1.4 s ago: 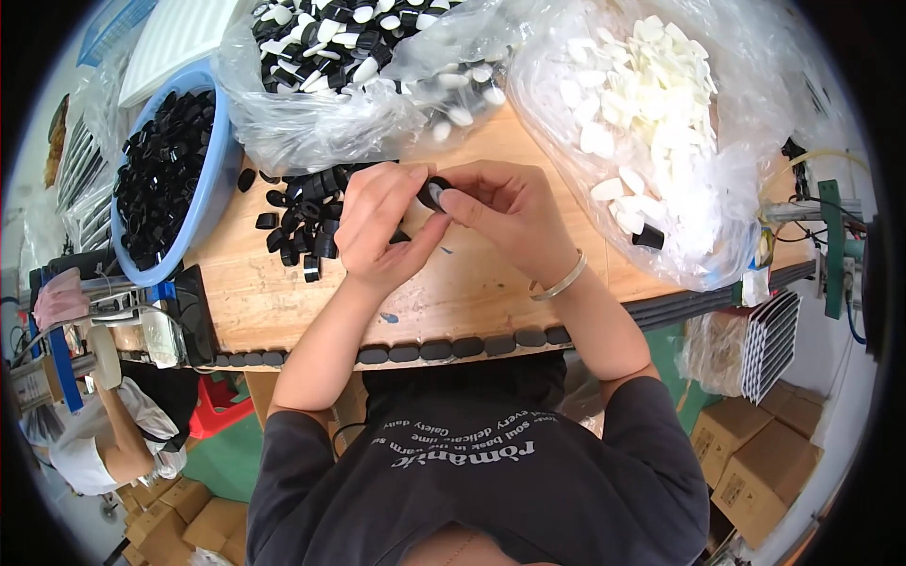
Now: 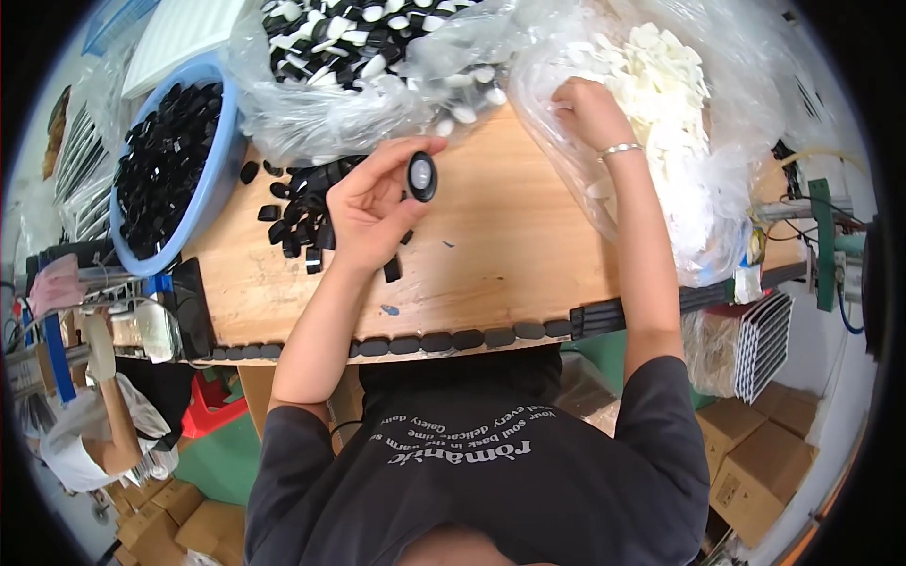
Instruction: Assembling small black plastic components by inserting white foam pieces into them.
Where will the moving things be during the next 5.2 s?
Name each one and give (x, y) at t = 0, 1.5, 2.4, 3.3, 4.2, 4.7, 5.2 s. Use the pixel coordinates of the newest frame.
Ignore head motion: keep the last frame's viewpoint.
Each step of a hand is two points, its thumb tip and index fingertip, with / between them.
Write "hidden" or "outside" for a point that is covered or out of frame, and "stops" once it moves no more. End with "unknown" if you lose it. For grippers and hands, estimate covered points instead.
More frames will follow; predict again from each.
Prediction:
black oval cap with white foam tip: (422, 175) (461, 198) (452, 181) (455, 186) (454, 184) (456, 185) (466, 154)
left hand: (430, 203)/(422, 141) (458, 216)/(463, 172) (455, 204)/(450, 159) (456, 206)/(451, 163) (455, 205)/(450, 163) (454, 205)/(450, 161) (422, 167)/(426, 174)
right hand: (559, 106)/(554, 96) (474, 198)/(463, 167) (475, 171)/(466, 163) (472, 182)/(459, 167) (464, 171)/(454, 161) (458, 172)/(448, 169) (471, 155)/(459, 138)

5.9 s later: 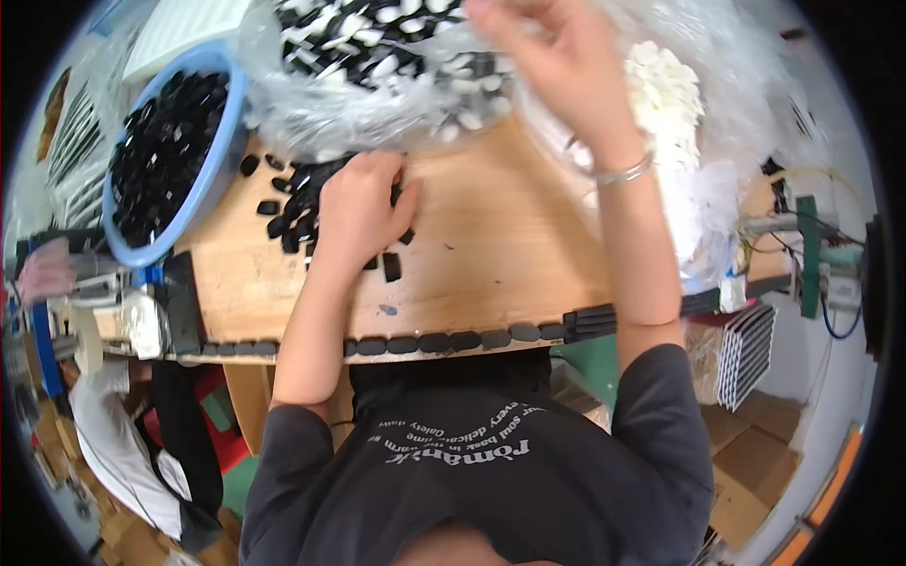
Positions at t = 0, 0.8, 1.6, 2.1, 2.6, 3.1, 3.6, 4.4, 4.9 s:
black oval plastic cap: hidden hidden (462, 197) (447, 189) (454, 195) (461, 177) stops
white foam piece: hidden hidden hidden (483, 185) (480, 193) (485, 178) (485, 177) (478, 172) (447, 185)
left hand: (414, 181)/(396, 181) (438, 205)/(443, 190) (458, 211)/(459, 194) (451, 203)/(454, 176) (451, 208)/(455, 182) (452, 197)/(447, 171) (446, 190)/(443, 177) (444, 184)/(442, 187) (451, 190)/(452, 189)
right hand: (468, 45)/(458, 17) (568, 128)/(571, 119) (591, 162)/(579, 149) (484, 188)/(477, 173) (480, 196)/(475, 189) (473, 190)/(456, 177) (474, 184)/(452, 169) (464, 185)/(457, 158) (471, 187)/(462, 160)

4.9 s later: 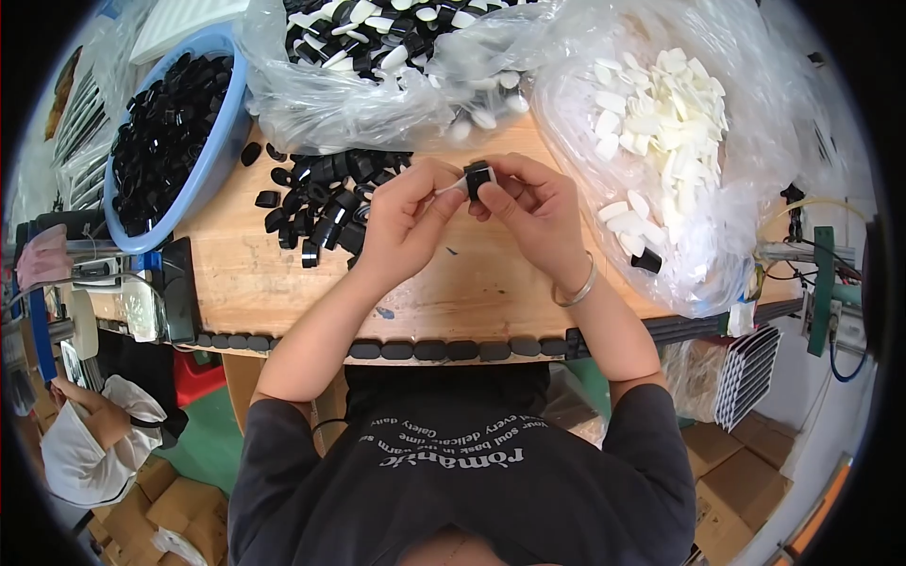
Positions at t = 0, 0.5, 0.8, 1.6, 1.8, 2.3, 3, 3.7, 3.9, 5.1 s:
left hand: (460, 191)/(462, 190) (452, 190)/(452, 181) (447, 194)/(452, 185) (466, 204)/(467, 164) (468, 205)/(474, 170) (469, 210)/(477, 174) (463, 201)/(469, 164) (470, 215)/(478, 171) (480, 221)/(487, 177) (454, 191)/(452, 189)
right hand: (482, 190)/(474, 159) (474, 201)/(489, 162) (479, 210)/(487, 181) (482, 200)/(481, 191) (482, 199)/(485, 194) (491, 198)/(496, 190) (483, 199)/(487, 192) (481, 197)/(475, 180) (486, 193)/(479, 175) (474, 198)/(477, 167)

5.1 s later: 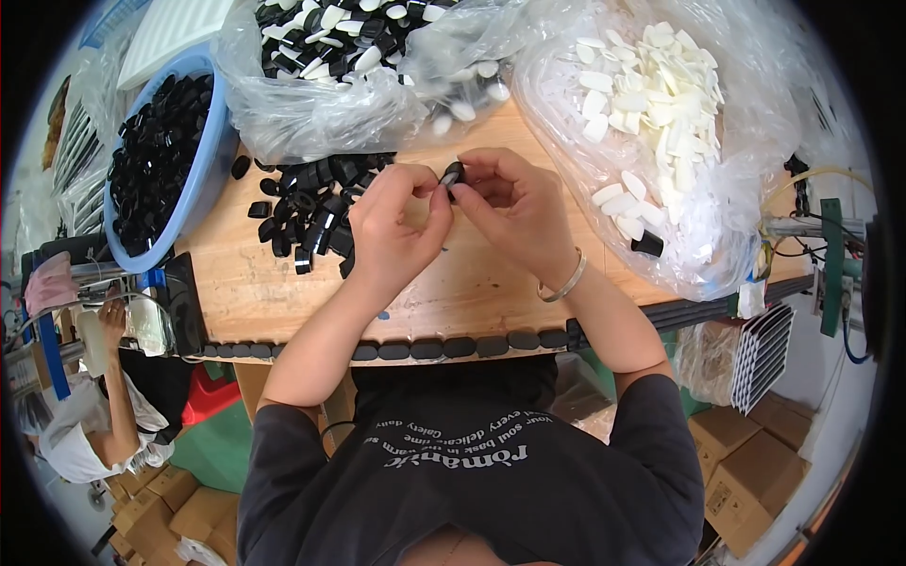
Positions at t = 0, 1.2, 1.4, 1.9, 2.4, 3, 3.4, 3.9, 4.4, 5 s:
black oval plastic cap: (453, 175) (467, 226) (471, 233) (451, 209) (449, 193) (454, 194) (453, 193) (448, 189) (459, 168) (460, 164)
white foam piece: (446, 183) (467, 226) (471, 234) (450, 209) hidden hidden hidden hidden (437, 179) (447, 180)
left hand: (437, 188)/(434, 186) (459, 261)/(481, 202) (457, 267)/(484, 214) (457, 241)/(462, 194) (447, 207)/(448, 173) (448, 208)/(454, 175) (450, 209)/(454, 174) (448, 207)/(449, 170) (454, 199)/(444, 161) (444, 183)/(443, 184)
right hand: (459, 193)/(460, 162) (473, 252)/(451, 221) (475, 256)/(456, 231) (470, 234)/(465, 216) (463, 196)/(464, 191) (464, 198)/(467, 195) (469, 189)/(472, 186) (468, 194)/(463, 186) (462, 192)/(463, 173) (463, 185)/(464, 159)

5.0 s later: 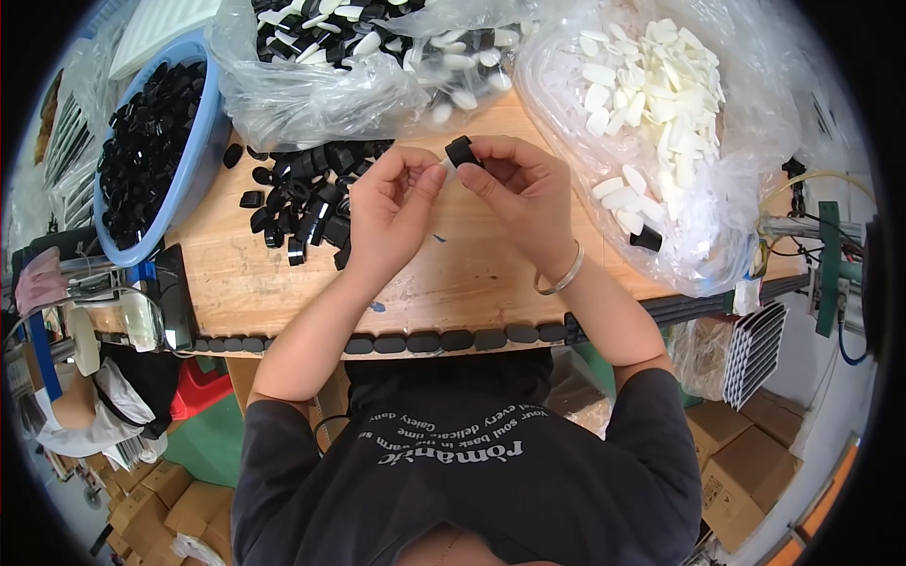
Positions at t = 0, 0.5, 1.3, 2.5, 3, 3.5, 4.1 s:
black oval plastic cap: (460, 153) (457, 178) (448, 186) (438, 163) (435, 195) (443, 175) (460, 188)
white foam piece: (446, 168) (432, 191) (431, 186) (418, 176) (411, 199) (419, 186) hidden
small translucent plastic insert: hidden hidden hidden hidden hidden (620, 124) (472, 189)
left hand: (442, 172)/(442, 173) (436, 197)/(430, 190) (430, 196)/(441, 178) (435, 182)/(425, 136) (440, 208)/(423, 160) (443, 192)/(435, 148) (456, 203)/(457, 162)
right hand: (463, 174)/(464, 148) (461, 200)/(459, 179) (456, 202)/(461, 187) (464, 180)/(466, 146) (581, 114)/(584, 110) (605, 100)/(605, 94) (486, 186)/(484, 181)

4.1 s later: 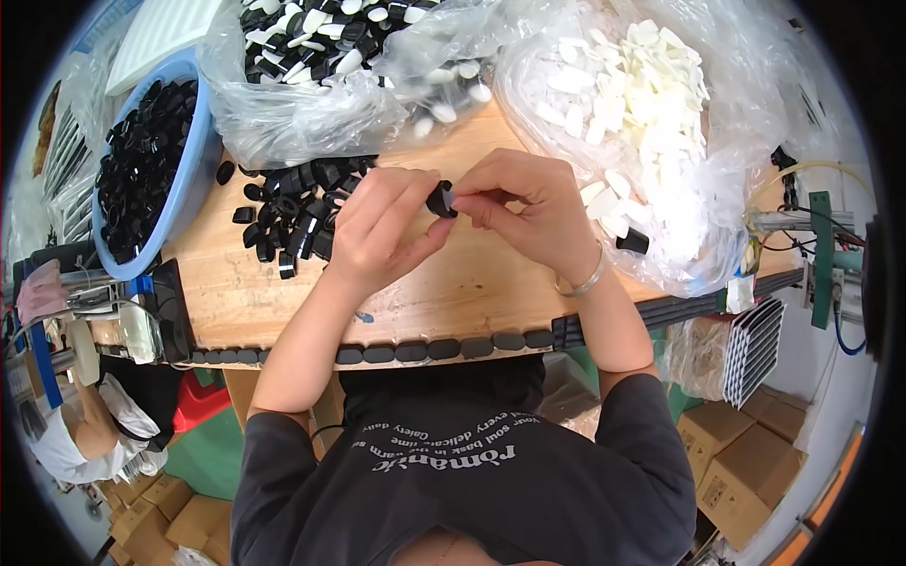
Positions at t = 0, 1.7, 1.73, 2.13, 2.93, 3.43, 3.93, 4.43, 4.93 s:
small translucent plastic insert: (452, 200) (439, 205) (439, 205) (435, 196) (439, 189) (427, 206) (428, 204) (450, 188) (460, 203)
left hand: (437, 214)/(435, 174) (434, 213)/(427, 174) (435, 213)/(428, 174) (436, 211)/(431, 171) (428, 211)/(426, 163) (410, 192)/(418, 174) (424, 208)/(423, 184) (418, 196)/(420, 177) (418, 208)/(419, 195)
right hand: (465, 197)/(463, 191) (444, 212)/(426, 185) (444, 212)/(427, 185) (439, 208)/(427, 181) (444, 202)/(438, 177) (440, 218)/(438, 183) (442, 218)/(441, 180) (441, 209)/(444, 173) (437, 224)/(436, 185)

